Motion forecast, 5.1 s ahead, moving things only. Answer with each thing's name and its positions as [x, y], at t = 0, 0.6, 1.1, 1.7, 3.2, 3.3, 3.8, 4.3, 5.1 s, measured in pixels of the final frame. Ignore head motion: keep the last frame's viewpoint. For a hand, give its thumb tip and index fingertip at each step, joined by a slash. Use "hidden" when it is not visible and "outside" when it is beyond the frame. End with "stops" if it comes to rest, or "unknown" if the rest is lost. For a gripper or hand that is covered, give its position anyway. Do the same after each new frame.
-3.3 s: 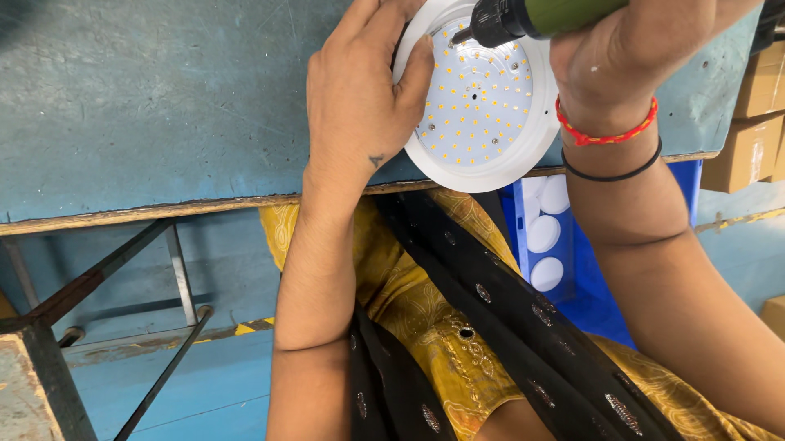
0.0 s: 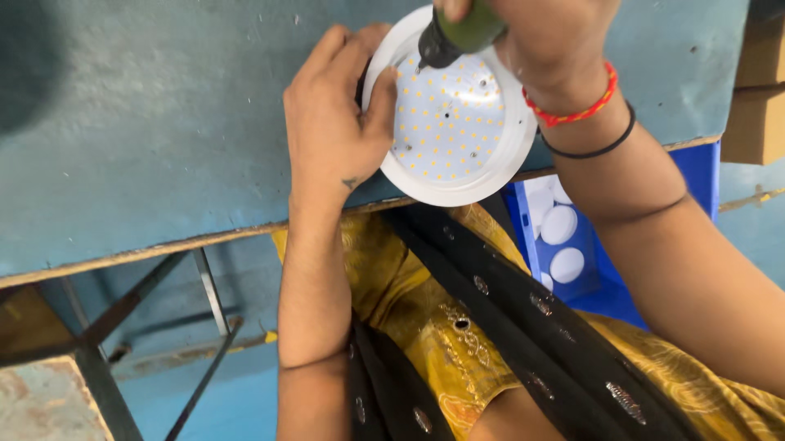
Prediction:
round white LED downlight: [449, 105] [459, 127] [456, 120] [454, 125] [616, 323] [585, 290] [542, 240] [579, 247] [515, 254]
green electric screwdriver: hidden [669, 38] hidden hidden outside hidden hidden hidden hidden
small metal screw: hidden [434, 93] [434, 93] [424, 139] hidden hidden [659, 233] [668, 195] [680, 142]
left hand: [392, 72]/[387, 32] [404, 92]/[407, 55] [401, 90]/[401, 52] [400, 95]/[394, 64] [561, 377]/[540, 343] [520, 339]/[506, 301] [462, 246]/[453, 212] [527, 306]/[531, 320] [451, 275]/[452, 273]

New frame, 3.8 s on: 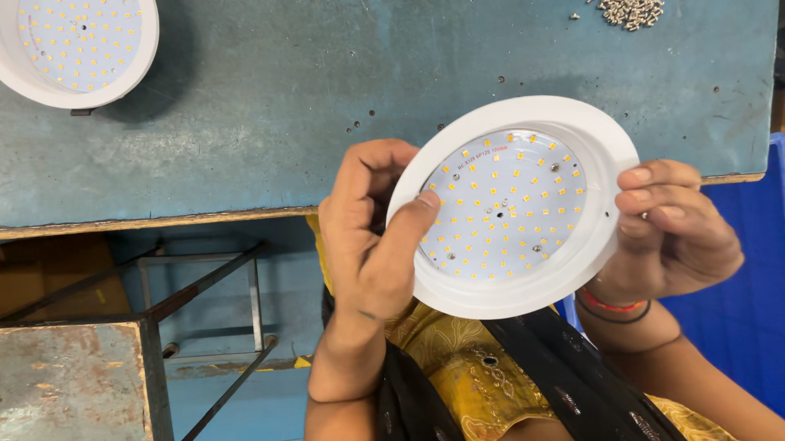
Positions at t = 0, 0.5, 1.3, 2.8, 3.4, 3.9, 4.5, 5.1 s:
round white LED downlight: [513, 208] [533, 198] [476, 210] [440, 121] stops
small metal screw: [645, 216] [657, 180] [672, 132] hidden hidden hidden hidden hidden
left hand: [423, 195]/[417, 162] [482, 258]/[482, 269] [416, 227]/[410, 217] [389, 104]/[385, 69] [388, 108]/[378, 67] [388, 106]/[377, 75] [387, 108]/[378, 70] [382, 114]/[380, 83]
right hand: [630, 208]/[661, 206] [655, 99]/[653, 91] [669, 143]/[680, 120] [433, 102]/[423, 96] [431, 96]/[432, 93] [434, 99]/[427, 93] [420, 101]/[420, 89] [419, 107]/[419, 94]

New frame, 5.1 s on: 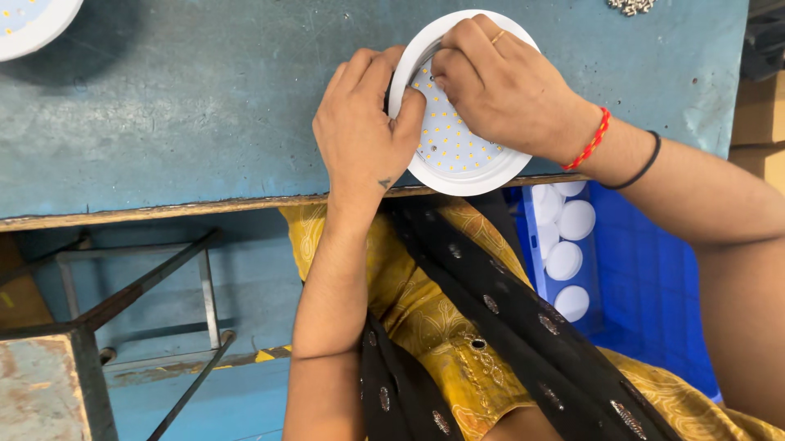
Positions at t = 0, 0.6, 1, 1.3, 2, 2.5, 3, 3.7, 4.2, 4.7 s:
round white LED downlight: [467, 103] [468, 100] [466, 101] [466, 98] [462, 108] [463, 109] [464, 110] [465, 111] [464, 112] [452, 110]
left hand: [409, 89]/[409, 54] [410, 85]/[407, 48] [410, 85]/[407, 45] [408, 81]/[403, 39] [405, 89]/[405, 48] [409, 88]/[407, 51] [406, 90]/[406, 51] [407, 87]/[421, 54] [405, 89]/[422, 53] [390, 94]/[385, 33]
right hand: [445, 83]/[448, 69] [441, 82]/[449, 73] [445, 79]/[448, 72] [445, 71]/[447, 66] [449, 84]/[446, 75] [441, 106]/[441, 93] [450, 81]/[445, 76] [442, 82]/[438, 72] [443, 85]/[437, 74] [429, 93]/[413, 78]

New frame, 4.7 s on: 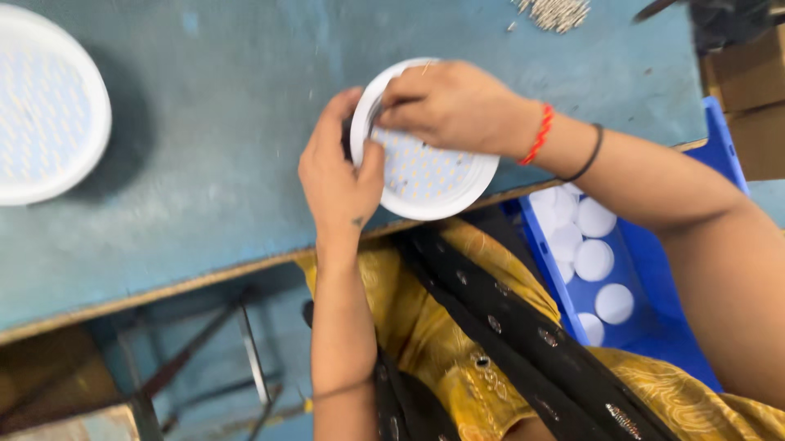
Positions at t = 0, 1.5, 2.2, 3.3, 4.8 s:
right hand: [403, 129]/[386, 120] [414, 124]/[397, 118] [410, 126]/[406, 117] [407, 119]/[399, 113] [399, 121]/[393, 116]

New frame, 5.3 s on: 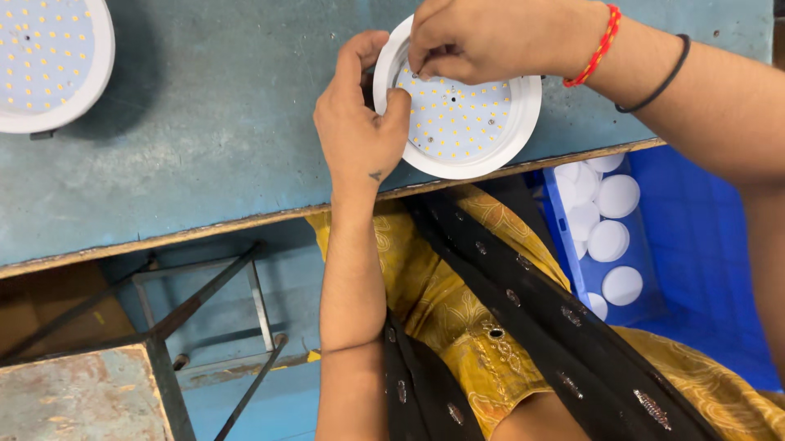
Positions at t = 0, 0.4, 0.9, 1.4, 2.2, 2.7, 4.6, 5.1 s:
round white LED downlight: [457, 96] [459, 95] [380, 98] [432, 105] [396, 49] outside outside hidden
round white LED downlight: [27, 44] [27, 44] [27, 44] [27, 44] [27, 44] [27, 44] [27, 44] [81, 16]
left hand: [393, 88]/[378, 34] [395, 89]/[379, 33] [323, 87]/[314, 44] [377, 87]/[364, 72] [328, 56]/[317, 36] unknown
right hand: [431, 73]/[419, 65] [430, 72]/[419, 64] [356, 87]/[359, 77] [407, 92]/[410, 72] [362, 26]/[363, 0] [467, 26]/[486, 0] [493, 45]/[501, 29] [548, 15]/[553, 12]

